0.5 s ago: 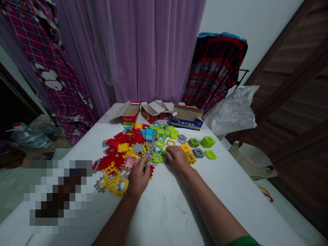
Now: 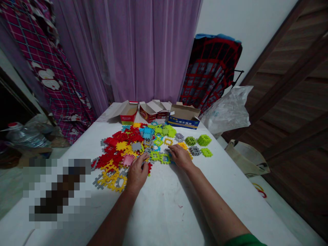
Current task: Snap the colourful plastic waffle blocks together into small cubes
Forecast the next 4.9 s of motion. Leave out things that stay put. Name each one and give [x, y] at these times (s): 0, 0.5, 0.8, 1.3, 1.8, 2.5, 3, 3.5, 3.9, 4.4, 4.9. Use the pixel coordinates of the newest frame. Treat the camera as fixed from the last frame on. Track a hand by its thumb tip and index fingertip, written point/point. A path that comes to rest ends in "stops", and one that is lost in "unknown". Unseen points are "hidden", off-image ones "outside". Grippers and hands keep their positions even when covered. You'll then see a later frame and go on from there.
lime green waffle frame piece: [164, 157] [166, 159] [166, 159] [168, 165] [188, 158] [207, 150] stops
right hand: [171, 151]/[167, 149] [162, 163]/[169, 157] [165, 164]/[170, 155] [167, 170]/[171, 157] [189, 164]/[196, 154] [207, 153]/[215, 147] stops

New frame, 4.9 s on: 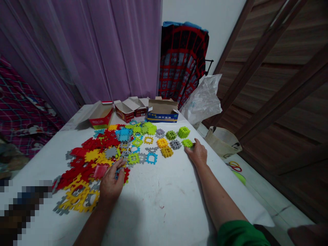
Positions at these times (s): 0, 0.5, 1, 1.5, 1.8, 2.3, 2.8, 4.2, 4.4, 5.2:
lime green waffle frame piece: [133, 158] [133, 158] [133, 158] [133, 158] [133, 158] [139, 158] [144, 168] [190, 142] [188, 142] [187, 142]
left hand: [122, 169]/[122, 159] [122, 168]/[123, 159] [125, 170]/[130, 161] [132, 176]/[137, 167] [122, 173]/[129, 167] [123, 173]/[128, 165] stops
right hand: [186, 147]/[194, 139] [186, 146]/[195, 138] [195, 150]/[197, 145] [187, 160]/[186, 154] [158, 165]/[153, 161] [140, 161]/[138, 160] [151, 161]/[150, 160] [192, 144]/[196, 143] [190, 144]/[194, 143] [188, 146]/[191, 143]

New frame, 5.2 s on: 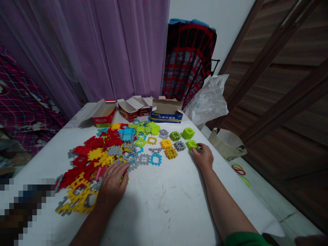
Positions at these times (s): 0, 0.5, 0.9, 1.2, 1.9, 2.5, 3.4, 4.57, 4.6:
pile of colourful waffle pieces: [107, 155] [107, 155] [107, 155] [107, 155] [107, 155] [107, 155] [107, 155] [119, 158] [118, 158]
left hand: [126, 172]/[130, 165] [126, 172]/[129, 165] [126, 172]/[129, 165] [126, 172]/[130, 165] [122, 171]/[128, 163] [119, 170]/[122, 160] [116, 170]/[120, 159] [100, 149]/[97, 144] [99, 152]/[95, 145]
right hand: [192, 147]/[196, 145] [192, 148]/[196, 145] [195, 147]/[197, 145] [194, 146]/[193, 143] [138, 132]/[143, 127] [142, 152]/[141, 147] [156, 135]/[159, 132] [141, 131]/[142, 130] [142, 133]/[143, 132]

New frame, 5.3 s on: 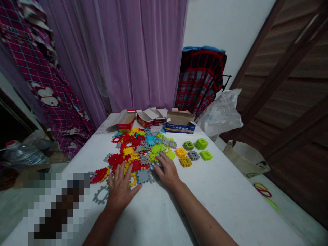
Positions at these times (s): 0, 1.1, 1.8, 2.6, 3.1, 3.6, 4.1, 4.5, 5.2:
light grey waffle piece: [172, 144] [174, 145] [173, 172] [174, 175] [175, 173] [174, 173] [183, 170] [199, 165] hidden
left hand: [136, 182]/[130, 165] [131, 176]/[127, 165] [131, 174]/[128, 164] [129, 174]/[127, 165] stops
right hand: [155, 164]/[155, 156] [172, 149]/[172, 142] [179, 179]/[168, 169] [177, 181]/[174, 172] [176, 180]/[178, 173] [175, 178]/[178, 174] [186, 174]/[189, 168] [200, 168]/[204, 166] [179, 151]/[184, 147]

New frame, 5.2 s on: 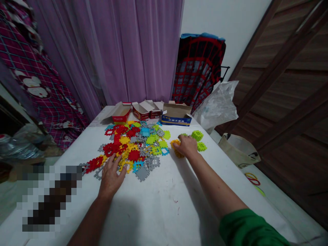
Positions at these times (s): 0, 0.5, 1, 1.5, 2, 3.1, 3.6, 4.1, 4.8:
bright yellow waffle block stack: [175, 144] [174, 143] [174, 134] [172, 130] stops
dark yellow waffle block stack: [180, 153] [180, 153] [180, 153] [180, 153] [180, 153] [180, 153] [180, 153] [179, 153] [174, 142]
left hand: [123, 165]/[121, 157] [124, 165]/[122, 157] [123, 168]/[122, 158] [122, 167]/[122, 158] [122, 166]/[121, 158] [120, 171]/[119, 161] [122, 168]/[120, 159] stops
right hand: [174, 143]/[179, 140] [172, 144]/[178, 141] [170, 135]/[177, 131] [170, 131]/[175, 127] [177, 126]/[178, 126] [174, 136]/[169, 130] [181, 150]/[172, 141] [184, 158]/[173, 149] [177, 147]/[170, 138]

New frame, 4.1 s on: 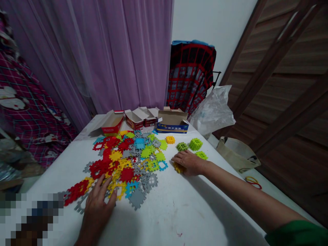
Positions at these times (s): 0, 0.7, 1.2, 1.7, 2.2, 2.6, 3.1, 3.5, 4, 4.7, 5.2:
light grey waffle piece: [195, 168] [195, 168] [195, 168] [195, 167] [194, 168] [194, 168] [177, 165] stops
dark yellow waffle block stack: [179, 166] [172, 153] stops
right hand: [184, 172]/[172, 162] [175, 158]/[167, 149] [180, 152]/[171, 144] [195, 163]/[192, 161] [196, 174]/[201, 170] [195, 173]/[199, 170] [178, 171]/[182, 165] [187, 164]/[189, 161] [186, 159]/[190, 151] [186, 159]/[191, 156] [186, 159]/[191, 157]

